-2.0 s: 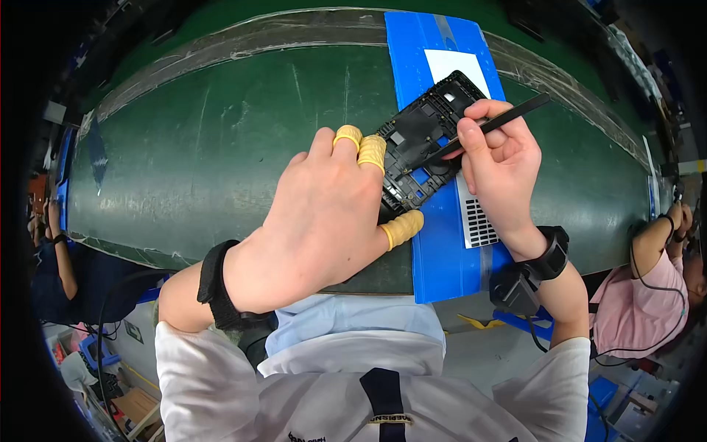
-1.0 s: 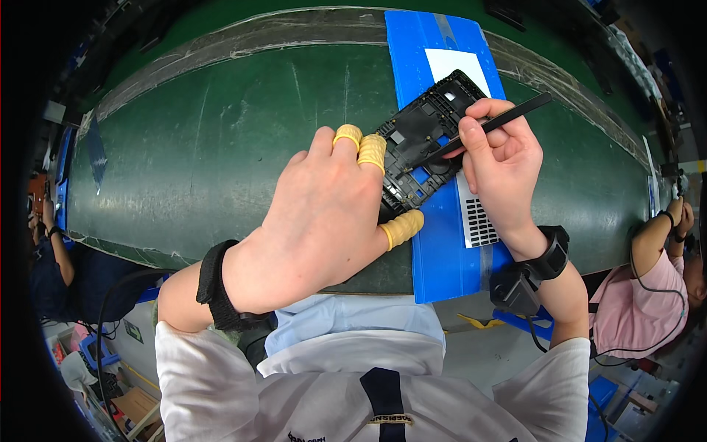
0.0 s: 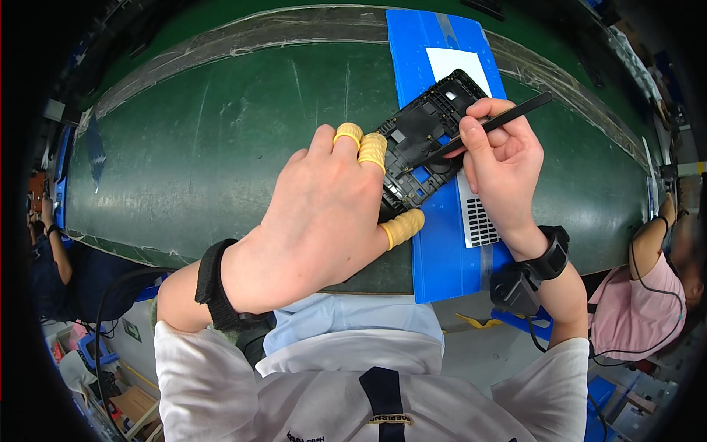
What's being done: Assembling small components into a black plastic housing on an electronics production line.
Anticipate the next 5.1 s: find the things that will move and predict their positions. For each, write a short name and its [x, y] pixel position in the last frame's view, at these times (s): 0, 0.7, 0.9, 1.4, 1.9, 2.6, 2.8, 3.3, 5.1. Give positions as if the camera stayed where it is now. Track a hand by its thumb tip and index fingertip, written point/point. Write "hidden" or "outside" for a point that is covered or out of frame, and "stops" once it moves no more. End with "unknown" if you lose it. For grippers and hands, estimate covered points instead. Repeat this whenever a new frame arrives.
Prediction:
black tweezers: [486, 126] [489, 127] [502, 124] [505, 118] [588, 148] [543, 176] [540, 174] [543, 172] [553, 183]
black plastic housing: [407, 156] [410, 158] [411, 159] [427, 158] [430, 206] [207, 135] [260, 162] [265, 164] outside
black plastic housing: hidden hidden outside outside outside outside outside outside [413, 105]
right hand: [467, 123]/[470, 108] [466, 126]/[472, 113] [489, 114]/[493, 105] [497, 103]/[498, 98] [593, 133]/[583, 124] [541, 165]/[538, 162] [534, 165]/[532, 160] [535, 164]/[534, 158] [559, 171]/[558, 166]

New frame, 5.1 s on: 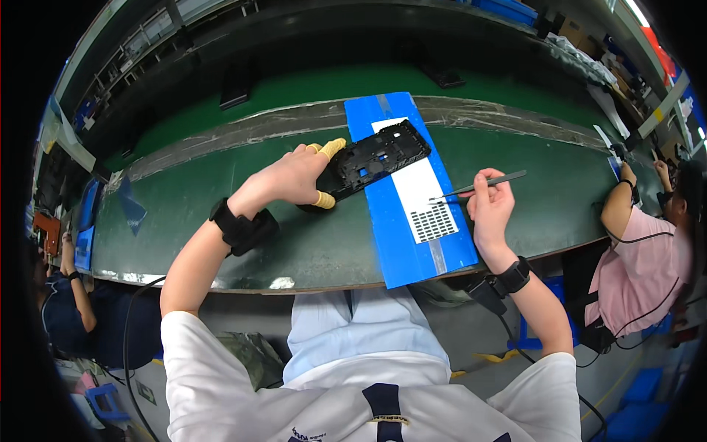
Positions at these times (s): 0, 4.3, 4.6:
black tweezers: [479, 186] hidden [402, 168]
black plastic housing: [365, 161] [346, 190] [348, 190]
left hand: [324, 208]/[338, 143] [360, 250]/[350, 205] [360, 250]/[351, 205]

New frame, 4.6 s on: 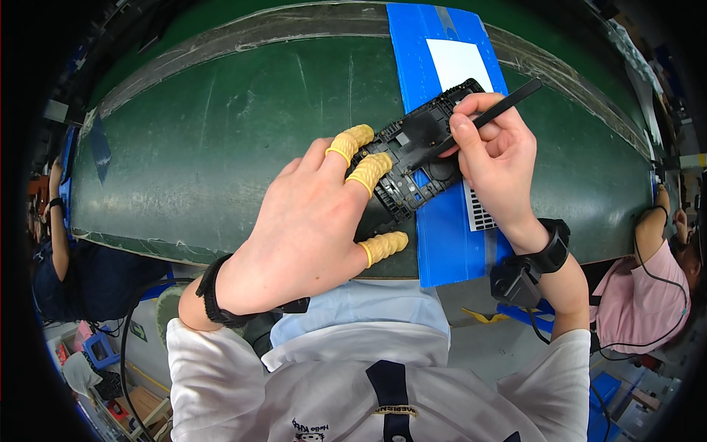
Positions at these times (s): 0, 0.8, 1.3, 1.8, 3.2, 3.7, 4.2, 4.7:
black tweezers: [478, 122] [525, 105] [552, 176] [544, 166] [537, 180] [558, 173] [567, 166] [478, 106]
black plastic housing: [402, 159] [420, 178] [412, 181] [196, 145] outside stops
black plastic housing: hidden outside outside outside outside [330, 52] [410, 112] [409, 164]
left hand: [390, 234]/[384, 161] [385, 237]/[394, 167] [345, 255]/[223, 145] [261, 92]/[246, 9] outside [438, 101]/[441, 50] [334, 150]/[356, 47] [388, 214]/[357, 131]
right hand: [458, 119]/[460, 110] [521, 97]/[510, 89] [554, 168]/[542, 161] [539, 158]/[535, 156] [541, 169]/[538, 169] [572, 168]/[564, 162] [587, 159]/[576, 142] [463, 101]/[457, 94]

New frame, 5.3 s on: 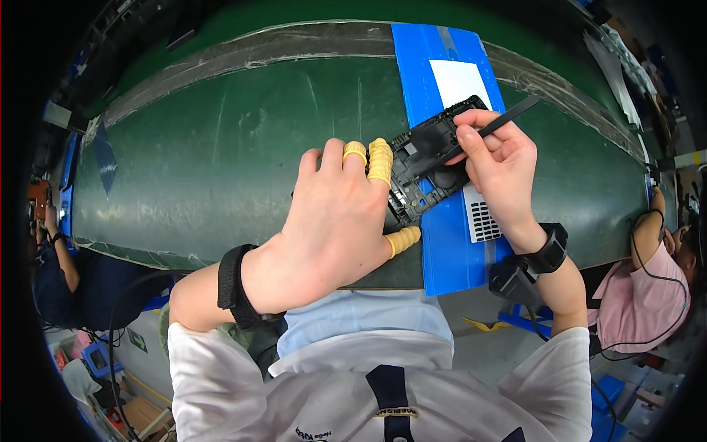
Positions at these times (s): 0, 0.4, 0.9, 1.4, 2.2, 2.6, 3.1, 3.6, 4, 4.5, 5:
black tweezers: [480, 130] [479, 132] [478, 134] [480, 134] [482, 135] [484, 135] [493, 128] [550, 167] [548, 185] [538, 184] [541, 186]
black plastic housing: [407, 171] [408, 172] [408, 171] [408, 172] [408, 173] [407, 172] [411, 174] [414, 181] [348, 168] [258, 175] [263, 170]

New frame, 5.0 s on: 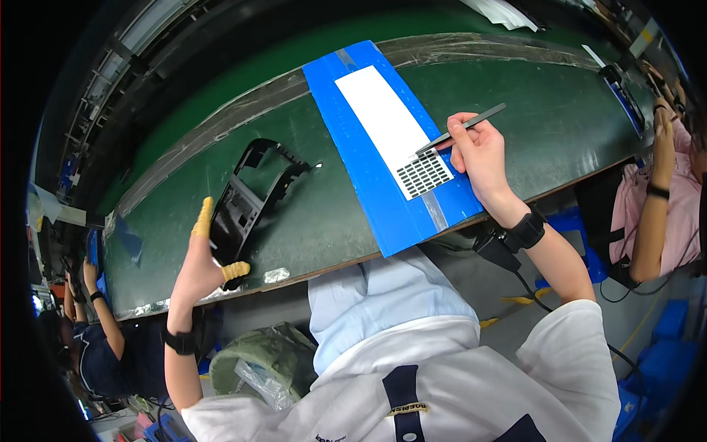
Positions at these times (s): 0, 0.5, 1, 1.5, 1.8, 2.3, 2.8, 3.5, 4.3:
black tweezers: [461, 129] [454, 135] [456, 133] [453, 127] [434, 105] [410, 83] stops
black plastic housing: [250, 208] [197, 98] [214, 75] stops
tiny black adhesive pad: hidden hidden hidden [417, 156] [388, 143] [377, 110] [380, 110] [373, 106] [372, 103]
left hand: [249, 270]/[209, 197] [222, 84]/[187, 80] [325, 187]/[324, 136] [347, 228]/[357, 176] [302, 178]/[325, 154] [259, 129]/[293, 133] [261, 134]/[291, 135] [264, 139]/[287, 136] unknown
right hand: [451, 123]/[448, 123] [444, 132]/[442, 130] [444, 132]/[443, 129] [445, 121]/[442, 121] [433, 91]/[428, 94] [409, 69]/[408, 73] [416, 69]/[415, 74] stops

